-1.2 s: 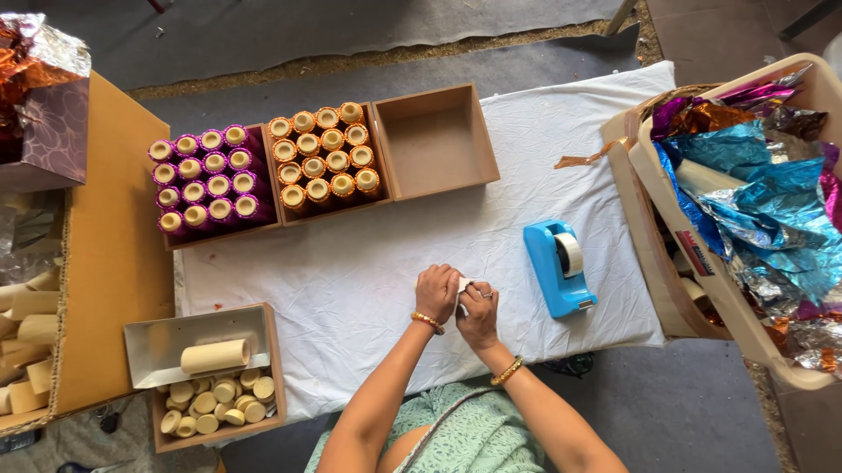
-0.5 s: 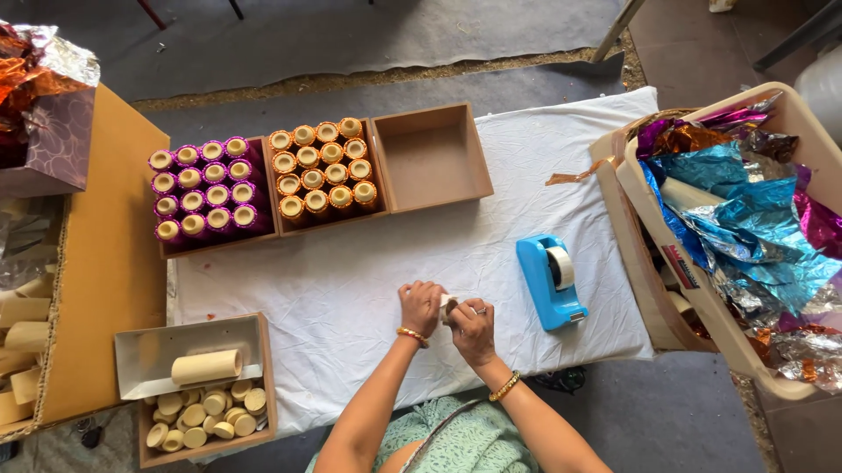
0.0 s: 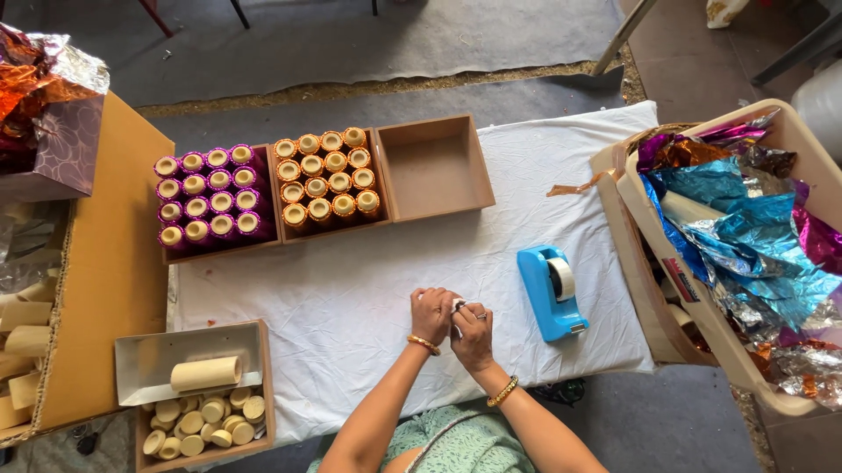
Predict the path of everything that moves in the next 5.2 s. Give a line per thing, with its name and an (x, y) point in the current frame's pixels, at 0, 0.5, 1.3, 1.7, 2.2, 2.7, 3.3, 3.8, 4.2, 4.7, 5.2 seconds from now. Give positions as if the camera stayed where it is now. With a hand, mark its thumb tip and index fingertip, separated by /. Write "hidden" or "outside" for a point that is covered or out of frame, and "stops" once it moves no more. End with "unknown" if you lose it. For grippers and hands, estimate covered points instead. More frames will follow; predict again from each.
small white cloth: (457, 302) (458, 303) (470, 297) (454, 301) (439, 310) hidden hidden (449, 297) (427, 290) hidden hidden
left hand: (450, 295)/(459, 303) (450, 295)/(457, 302) (463, 286)/(469, 295) (448, 289)/(452, 297) (435, 296)/(437, 304) (434, 291)/(439, 298) (437, 300)/(448, 304) (440, 289)/(449, 284) (433, 286)/(428, 280) (431, 272)/(435, 267) (431, 279)/(436, 274)
right hand: (452, 324)/(452, 315) (454, 326)/(458, 321) (462, 314)/(462, 306) (454, 323)/(462, 319) (454, 328)/(465, 320) (454, 320)/(459, 313) (431, 327)/(448, 302) (445, 328)/(450, 295) (440, 332)/(449, 287) (459, 311)/(447, 292) (459, 315)/(445, 300)

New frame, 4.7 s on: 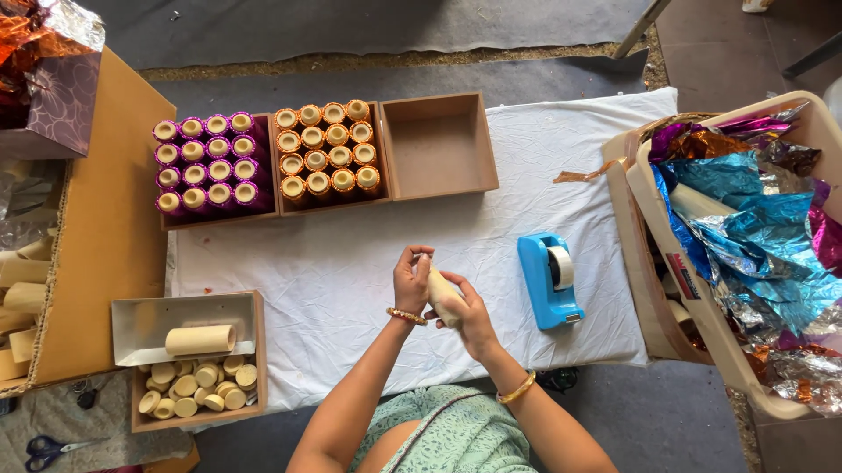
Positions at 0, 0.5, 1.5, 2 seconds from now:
cream cylindrical tube: (443, 294) (443, 302) (439, 316) (441, 323)
left hand: (426, 256)/(430, 252) (425, 263)/(431, 258) (423, 269)/(429, 267) (431, 274)/(438, 271)
right hand: (449, 297)/(440, 277) (449, 301)/(437, 285) (445, 316)/(426, 297) (439, 332)/(439, 287)

